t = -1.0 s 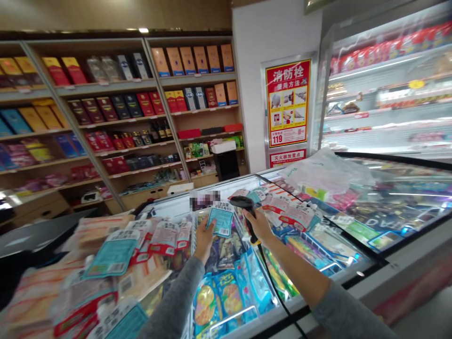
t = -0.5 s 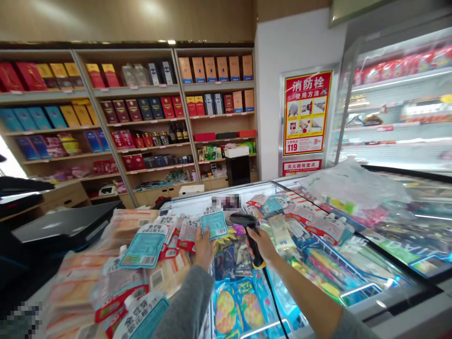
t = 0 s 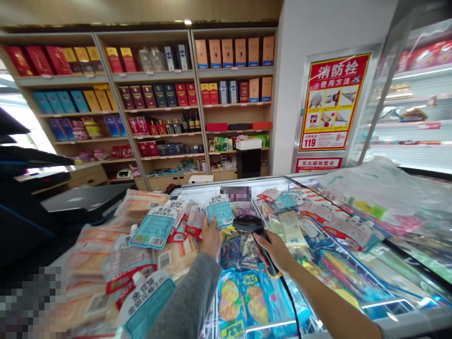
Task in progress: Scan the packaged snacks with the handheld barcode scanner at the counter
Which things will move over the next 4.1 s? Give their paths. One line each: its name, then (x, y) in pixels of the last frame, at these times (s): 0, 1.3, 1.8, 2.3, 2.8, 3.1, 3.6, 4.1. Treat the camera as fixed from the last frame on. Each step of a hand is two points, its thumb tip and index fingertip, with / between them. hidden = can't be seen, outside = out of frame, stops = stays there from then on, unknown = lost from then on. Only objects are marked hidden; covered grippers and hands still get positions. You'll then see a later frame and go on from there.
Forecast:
black handheld barcode scanner: (256, 233) (255, 235) (255, 234) (255, 233) (228, 233) (185, 243) (180, 250) (209, 248)
blue and white spouted pouch: (220, 213) (220, 212) (220, 211) (223, 212) (181, 212) (152, 239) (159, 263) (165, 261)
left hand: (217, 214)/(214, 211) (216, 211)/(213, 208) (217, 212)/(213, 209) (220, 214)/(218, 213) (175, 210)/(177, 207) (148, 240)/(148, 223) (150, 262)/(160, 248) (172, 273)/(178, 255)
right hand: (252, 233)/(255, 242) (251, 235)/(254, 244) (251, 235)/(254, 243) (250, 232)/(253, 242) (225, 233)/(228, 244) (177, 242)/(186, 252) (170, 250)/(182, 259) (202, 248)/(208, 258)

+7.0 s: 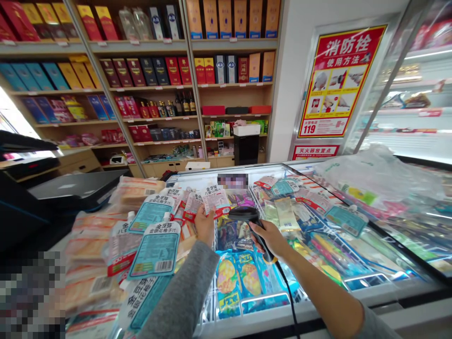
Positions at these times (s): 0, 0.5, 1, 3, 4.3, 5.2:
black handheld barcode scanner: (250, 222) (250, 221) (239, 216) (358, 220) (254, 218) (253, 216)
red and white spouted pouch: hidden (216, 202) hidden (196, 210) stops
blue and white spouted pouch: (346, 220) (346, 220) (346, 220) (319, 215) (222, 196) (222, 197)
right hand: (248, 222)/(252, 230) (248, 221)/(252, 230) (235, 212)/(238, 221) (351, 216)/(352, 230) (251, 220)/(254, 229) (250, 218)/(254, 228)

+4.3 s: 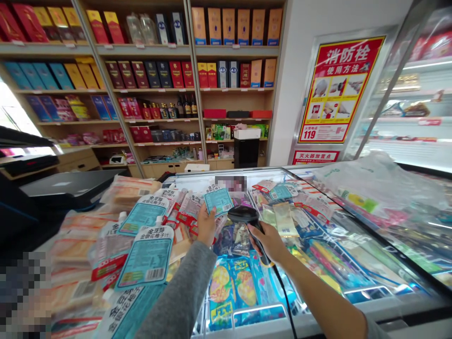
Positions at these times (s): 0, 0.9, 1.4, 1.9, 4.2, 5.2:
black handheld barcode scanner: (250, 223) (250, 221) (238, 219) (214, 226) (253, 217) (255, 222)
blue and white spouted pouch: (218, 199) (218, 200) (205, 201) (195, 222) stops
red and white spouted pouch: (315, 204) (315, 204) (315, 204) (315, 204) (222, 201) (221, 203)
left hand: (220, 205)/(215, 200) (219, 206)/(216, 201) (202, 208)/(203, 202) (191, 234)/(197, 229) (222, 204)/(217, 202) (223, 205)/(219, 203)
right hand: (247, 224)/(250, 234) (246, 223)/(250, 234) (233, 217)/(236, 230) (210, 220)/(213, 233) (248, 211)/(252, 223) (253, 221)/(256, 231)

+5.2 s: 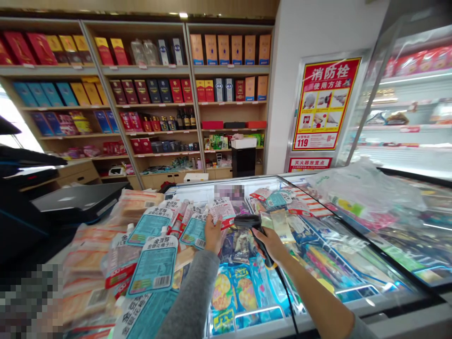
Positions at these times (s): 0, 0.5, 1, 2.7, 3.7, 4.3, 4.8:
black handheld barcode scanner: (253, 229) (230, 220) hidden (301, 208) (256, 228) (258, 230) (259, 225)
red and white spouted pouch: (222, 212) (207, 218) (191, 225) (193, 221) stops
blue and white spouted pouch: (276, 200) (276, 200) (276, 200) (273, 203) (227, 212) stops
right hand: (251, 228)/(254, 237) (228, 220)/(232, 229) unknown

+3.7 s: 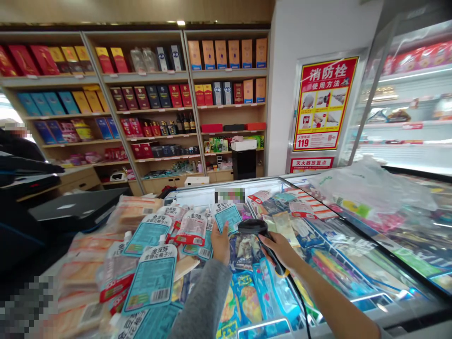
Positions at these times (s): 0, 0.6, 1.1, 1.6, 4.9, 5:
black handheld barcode scanner: (258, 234) (260, 236) (261, 231) (208, 223) (253, 232) (253, 233)
blue and white spouted pouch: (227, 218) (228, 218) (228, 220) (162, 218) (160, 244) (160, 244)
red and white spouted pouch: (302, 209) (302, 209) (302, 209) (302, 209) (220, 213) (220, 214)
left hand: (229, 221)/(226, 217) (229, 221)/(226, 216) (230, 222)/(227, 220) (162, 218)/(158, 204) (225, 224)/(220, 215) (225, 224)/(220, 215)
right hand: (257, 235)/(261, 245) (259, 237)/(264, 247) (260, 232)/(262, 241) (202, 221)/(209, 232) (249, 232)/(254, 239) (249, 232)/(254, 239)

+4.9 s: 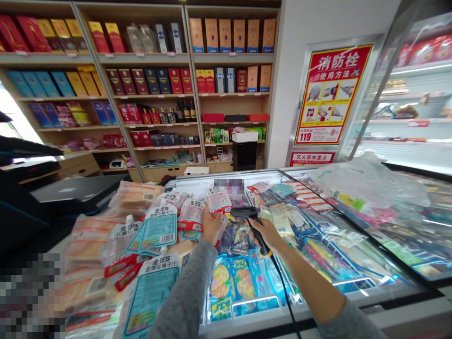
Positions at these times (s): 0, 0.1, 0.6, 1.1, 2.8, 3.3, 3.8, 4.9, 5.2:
black handheld barcode scanner: (249, 219) (250, 220) (249, 220) (214, 196) (293, 197) (290, 193) (286, 194) (246, 219) (246, 219)
red and white spouted pouch: (218, 202) (218, 202) (218, 202) (177, 190) (155, 222) stops
red and white spouted pouch: (258, 187) (258, 187) (258, 187) (258, 187) (258, 187) (260, 189) (261, 192) (217, 198) (217, 199)
left hand: (223, 211)/(218, 203) (223, 212)/(218, 203) (224, 211)/(219, 204) (180, 197)/(177, 191) (259, 196)/(264, 195) unknown
right hand: (246, 219)/(250, 226) (246, 220)/(250, 226) (245, 218)/(250, 225) (208, 194)/(213, 203) (288, 193)/(290, 202) (288, 192)/(289, 199) (283, 191)/(285, 200) (242, 219)/(247, 227) (242, 219)/(247, 225)

